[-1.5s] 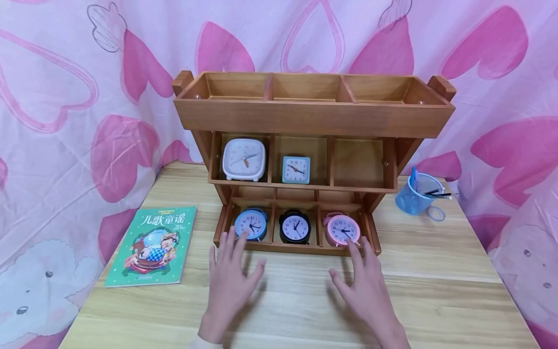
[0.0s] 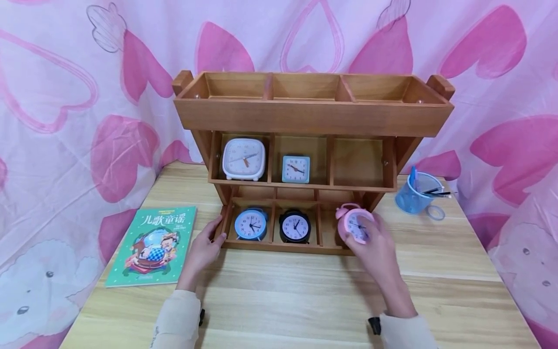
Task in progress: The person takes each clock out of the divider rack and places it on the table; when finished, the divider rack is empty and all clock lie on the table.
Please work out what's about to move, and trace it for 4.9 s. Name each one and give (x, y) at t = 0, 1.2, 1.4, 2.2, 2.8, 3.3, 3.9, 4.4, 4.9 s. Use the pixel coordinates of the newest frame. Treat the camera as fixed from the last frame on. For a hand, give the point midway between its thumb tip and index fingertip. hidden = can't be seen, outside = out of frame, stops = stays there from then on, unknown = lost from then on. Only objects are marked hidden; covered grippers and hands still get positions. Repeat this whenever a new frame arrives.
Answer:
pink round alarm clock: (357, 226) (397, 230) (402, 236) stops
black round alarm clock: (295, 227) (295, 227) (295, 227) (293, 225) (317, 222) (403, 238) (444, 244) (439, 245) (436, 243)
right hand: (353, 228) (385, 223) (340, 220) (285, 227) (310, 225) (399, 237) (445, 242) (439, 240) (432, 228)

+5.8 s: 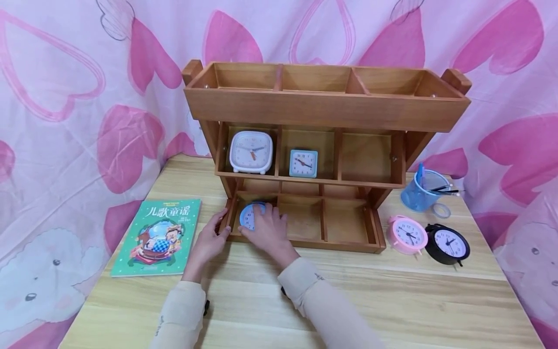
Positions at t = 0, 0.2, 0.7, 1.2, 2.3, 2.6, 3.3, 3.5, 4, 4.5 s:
blue round alarm clock: (255, 217) (254, 217) (256, 207) (332, 230) (413, 279) (418, 280) stops
small teal square clock: (303, 163) (303, 163) (303, 163) (303, 163) (303, 163) (303, 163) (303, 163) (303, 163) (302, 163) (387, 206)
right hand: (247, 217) (246, 217) (250, 210) (329, 235) (411, 274) (377, 229) (304, 158) (304, 159) (310, 157) (404, 201)

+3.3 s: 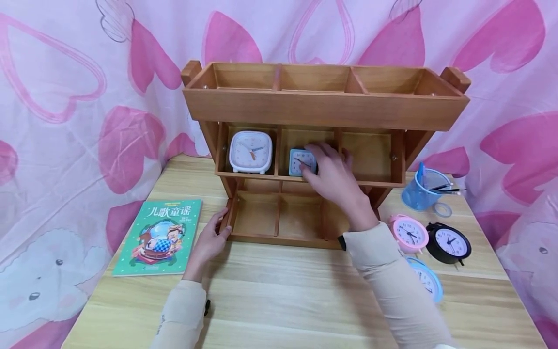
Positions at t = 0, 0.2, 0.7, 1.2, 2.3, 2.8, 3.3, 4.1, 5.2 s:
small teal square clock: (303, 163) (302, 162) (302, 162) (387, 205) (456, 282) (453, 279) stops
white rounded square clock: (251, 151) (251, 151) (251, 151) (251, 151) (251, 151) (251, 151) (251, 151) (249, 151) (338, 199)
right hand: (303, 157) (304, 159) (309, 157) (404, 200) (478, 272) (379, 199) (263, 141) (255, 143) (355, 184)

